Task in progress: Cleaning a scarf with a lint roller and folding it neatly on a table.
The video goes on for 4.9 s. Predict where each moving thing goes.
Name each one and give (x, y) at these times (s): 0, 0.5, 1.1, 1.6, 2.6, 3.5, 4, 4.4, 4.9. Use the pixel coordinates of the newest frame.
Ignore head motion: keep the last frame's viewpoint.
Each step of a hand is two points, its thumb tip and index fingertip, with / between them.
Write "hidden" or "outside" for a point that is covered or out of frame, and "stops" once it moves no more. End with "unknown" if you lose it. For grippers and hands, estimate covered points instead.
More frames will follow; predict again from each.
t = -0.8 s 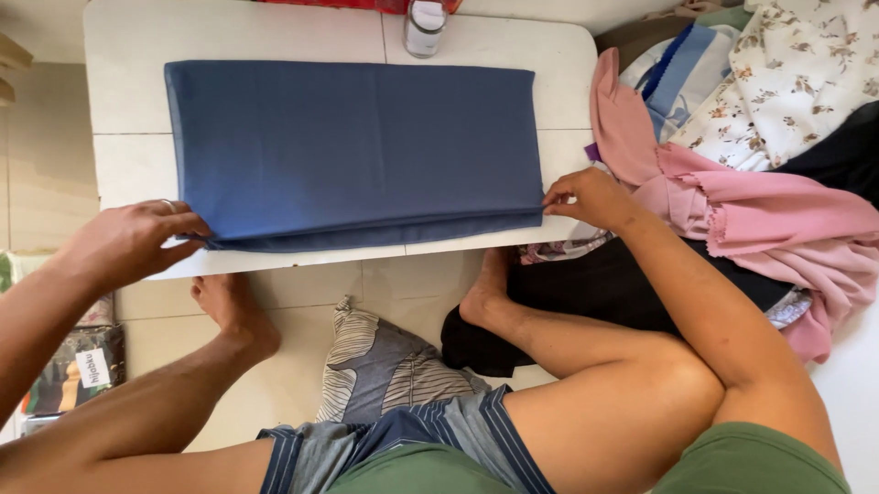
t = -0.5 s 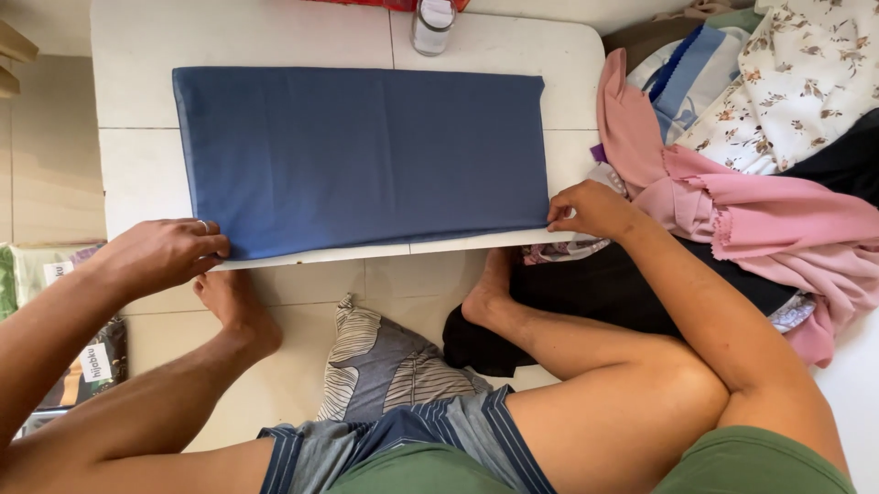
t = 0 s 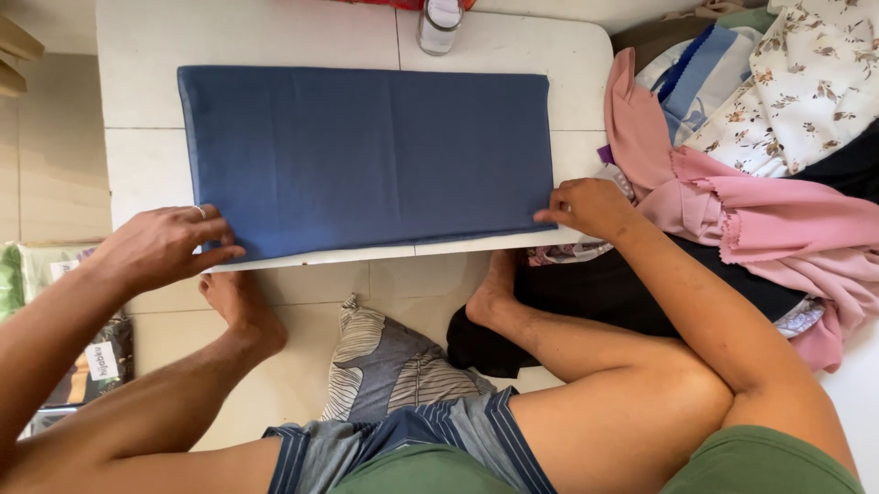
blue-handled lint roller: hidden outside outside (519, 185) (541, 139) (536, 93) (542, 150) (540, 192) (524, 75)
left hand: (234, 254)/(217, 240) (194, 218)/(195, 199) (255, 188)/(262, 145) (280, 197)/(292, 155) (542, 289)/(563, 244) (267, 218)/(257, 111) (273, 211)/(263, 107) (272, 216)/(257, 112) (261, 232)/(251, 127)
right hand: (541, 221)/(563, 215) (627, 52)/(684, 27) outside (560, 212)/(546, 183) (569, 170)/(563, 141) (549, 128)/(558, 95) (559, 182)/(566, 156) (564, 214)/(566, 191) (538, 111)/(547, 81)

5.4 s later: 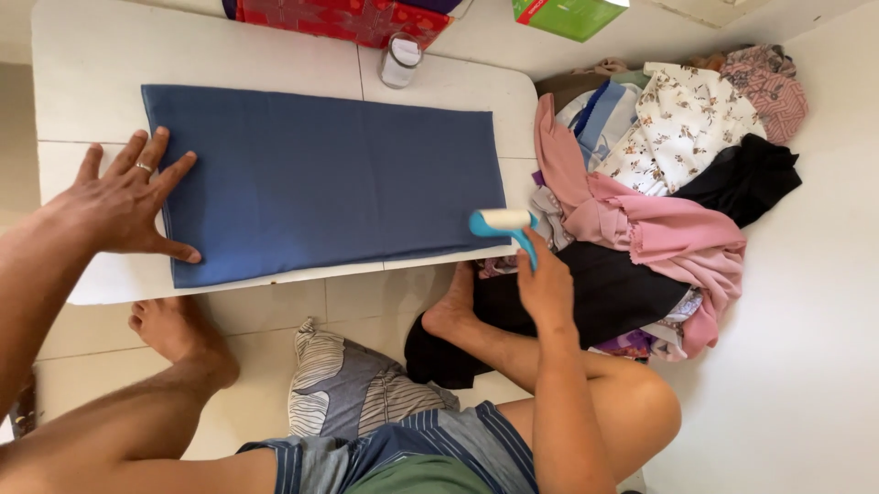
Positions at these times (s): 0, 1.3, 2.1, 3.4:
blue-handled lint roller: (504, 224) (440, 260) (384, 115) (328, 97)
right hand: (519, 258)/(522, 234) (456, 293)/(460, 266) (396, 136)/(404, 117) (340, 130)/(348, 106)

